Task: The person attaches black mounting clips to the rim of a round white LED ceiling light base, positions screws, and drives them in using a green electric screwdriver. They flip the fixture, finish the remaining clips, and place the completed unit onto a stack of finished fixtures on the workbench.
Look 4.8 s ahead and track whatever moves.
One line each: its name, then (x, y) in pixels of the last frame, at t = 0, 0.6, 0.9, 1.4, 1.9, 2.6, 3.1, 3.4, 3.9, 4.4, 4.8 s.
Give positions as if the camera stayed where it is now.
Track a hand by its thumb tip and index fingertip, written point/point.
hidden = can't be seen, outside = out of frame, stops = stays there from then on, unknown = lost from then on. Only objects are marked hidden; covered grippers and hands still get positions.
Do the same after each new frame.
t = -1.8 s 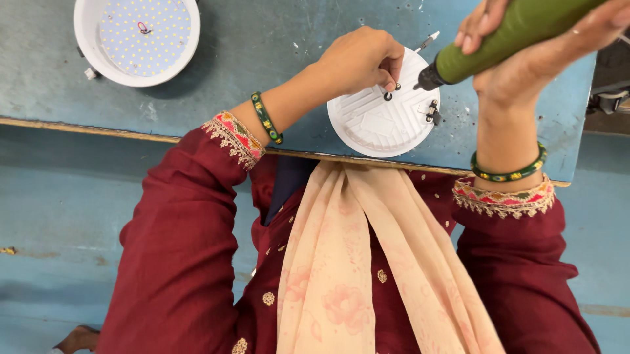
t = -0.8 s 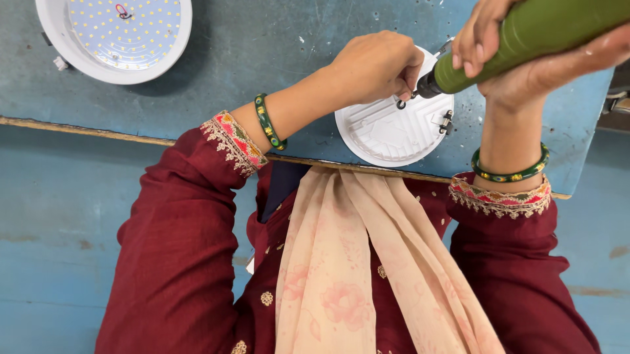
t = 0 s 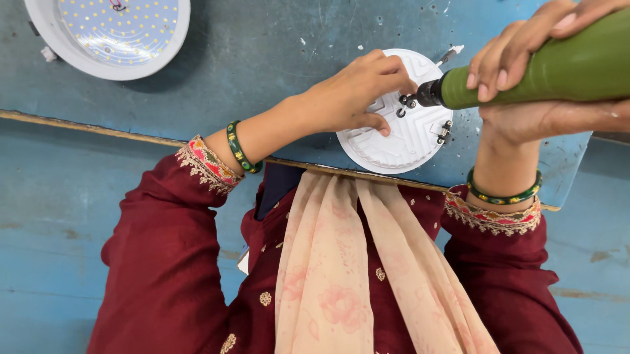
green electric screwdriver: (537, 73) (532, 74) (533, 65) (525, 64) (554, 67) (563, 71) (551, 70) (556, 71) outside outside outside
left hand: (384, 133)/(412, 92) (385, 128)/(410, 92) (376, 148)/(405, 69) (373, 164)/(392, 65) (370, 163)/(399, 67) (384, 169)/(420, 93) (385, 167)/(412, 81) (381, 164)/(409, 83) (373, 179)/(395, 132) (367, 117)/(377, 86) (365, 135)/(381, 130)
right hand: outside/(549, 36) outside/(566, 38) outside/(546, 34) outside/(513, 44) outside/(554, 35) outside/(561, 41) outside/(529, 45) (627, 124)/(523, 44) (594, 136)/(592, 71) (426, 143)/(448, 121) (426, 143)/(447, 122)

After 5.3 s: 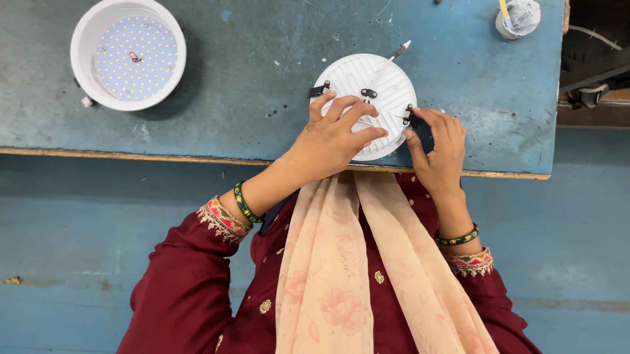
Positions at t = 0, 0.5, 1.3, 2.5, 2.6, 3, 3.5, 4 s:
round white LED light fixture: (362, 107) (363, 107) (370, 97) outside outside outside hidden hidden
round white LED light fixture: (128, 54) (128, 54) (128, 54) (128, 54) (128, 54) (128, 54) (128, 54) (124, 39)
small black clip: (369, 93) (369, 93) (361, 75) hidden hidden hidden hidden hidden
left hand: (361, 139)/(380, 134) (319, 108)/(330, 89) (349, 147)/(362, 99) outside outside outside (203, 60)/(176, 39) (167, 50)/(146, 33)
right hand: (405, 132)/(417, 112) (406, 130)/(418, 113) (420, 102)/(445, 69) (433, 105)/(438, 97) (433, 106)/(438, 98) (425, 109)/(433, 101) (425, 112)/(431, 109) (423, 115)/(427, 112)

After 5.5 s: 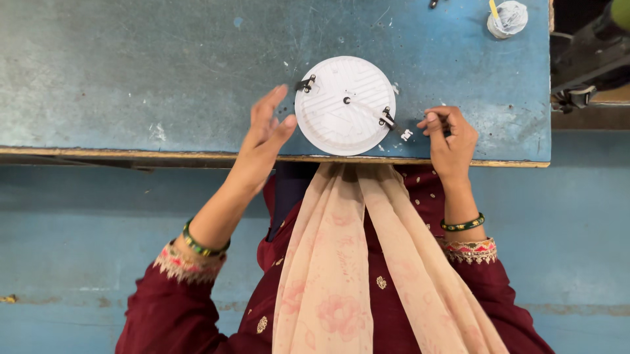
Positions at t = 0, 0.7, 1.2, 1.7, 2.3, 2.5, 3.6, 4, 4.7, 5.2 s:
small black clip: hidden hidden hidden hidden outside outside (349, 83) (349, 76) (346, 76) (349, 81)
left hand: (292, 122)/(293, 99) (344, 85)/(342, 80) (352, 86)/(343, 80) (347, 87)/(344, 62) outside outside (345, 88)/(342, 80) (343, 80)/(345, 70) (342, 79)/(345, 72) (343, 80)/(344, 79)
right hand: (430, 111)/(430, 113) (424, 116)/(426, 116) (420, 120)/(424, 119) (406, 115)/(412, 110) (358, 138)/(374, 92) (358, 134)/(373, 90) (362, 131)/(376, 94) (382, 91)/(382, 73) (351, 51)/(356, 33) (394, 13)/(398, 4)

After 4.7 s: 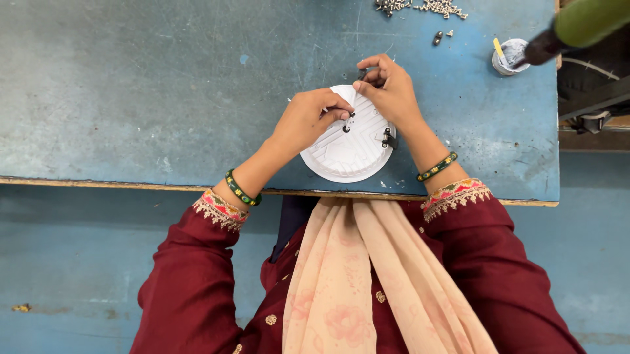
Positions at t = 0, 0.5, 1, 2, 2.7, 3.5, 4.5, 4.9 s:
green electric screwdriver: (586, 22) (586, 22) (516, 35) (440, 53) (434, 51) (437, 51) (420, 50) (416, 48)
left hand: (347, 116)/(350, 109) (348, 115)/(349, 115) (352, 117)/(352, 115) (356, 128)/(353, 121) (359, 127)/(353, 122) (357, 128)/(355, 119) (358, 130)/(358, 102) (359, 129)/(361, 101)
right hand: (356, 86)/(361, 68) (399, 50)/(403, 40) (552, 20)/(531, 16) (490, 59)/(428, 32) (482, 56)/(424, 34) (478, 64)/(430, 33) (478, 63)/(412, 25) (457, 62)/(405, 33)

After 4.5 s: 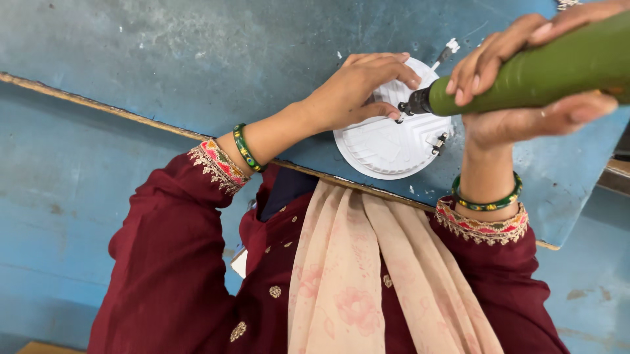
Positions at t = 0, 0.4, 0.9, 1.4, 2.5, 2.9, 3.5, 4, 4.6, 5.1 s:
green electric screwdriver: (537, 74) (534, 70) (552, 81) (542, 86) (539, 65) (536, 64) (533, 67) (541, 72) (541, 76) (574, 110)
left hand: (398, 120)/(410, 88) (398, 118)/(413, 86) (387, 125)/(412, 103) (388, 126)/(409, 106) (387, 120)/(409, 96) (389, 118)/(404, 97) (390, 119)/(399, 98) (386, 126)/(399, 99) (388, 126)/(399, 97) (359, 92)/(369, 64)
right hand: (605, 128)/(540, 32) (583, 117)/(524, 37) (616, 123)/(550, 48) (619, 131)/(557, 51) (582, 110)/(512, 44) (600, 102)/(516, 44) (592, 106)/(502, 51) (531, 112)/(497, 49) (566, 110)/(516, 42) (595, 155)/(553, 86)

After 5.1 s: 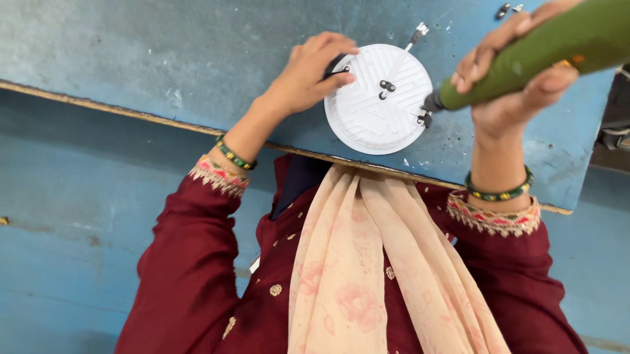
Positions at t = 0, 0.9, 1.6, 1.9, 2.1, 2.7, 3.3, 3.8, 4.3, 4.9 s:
green electric screwdriver: (537, 55) (581, 87) (596, 94) (599, 84) (555, 43) (496, 33) (485, 56) (475, 47) (475, 41) (473, 39)
round white LED light fixture: (378, 99) (387, 95) (405, 92) (378, 104) stops
small black clip: (388, 86) (405, 81) (425, 79) (389, 92) stops
left hand: (350, 82)/(355, 56) (342, 69)/(338, 53) (373, 58)/(366, 39) (330, 93)/(330, 75) (330, 104)/(331, 78) (383, 140)/(391, 85) stops
right hand: (560, 85)/(515, 39) (586, 106)/(571, 67) outside/(627, 72) outside/(609, 44) outside/(533, 23) (590, 59)/(495, 10) (566, 96)/(484, 27) (555, 79)/(465, 20) (567, 68)/(461, 28) (564, 65)/(456, 38)

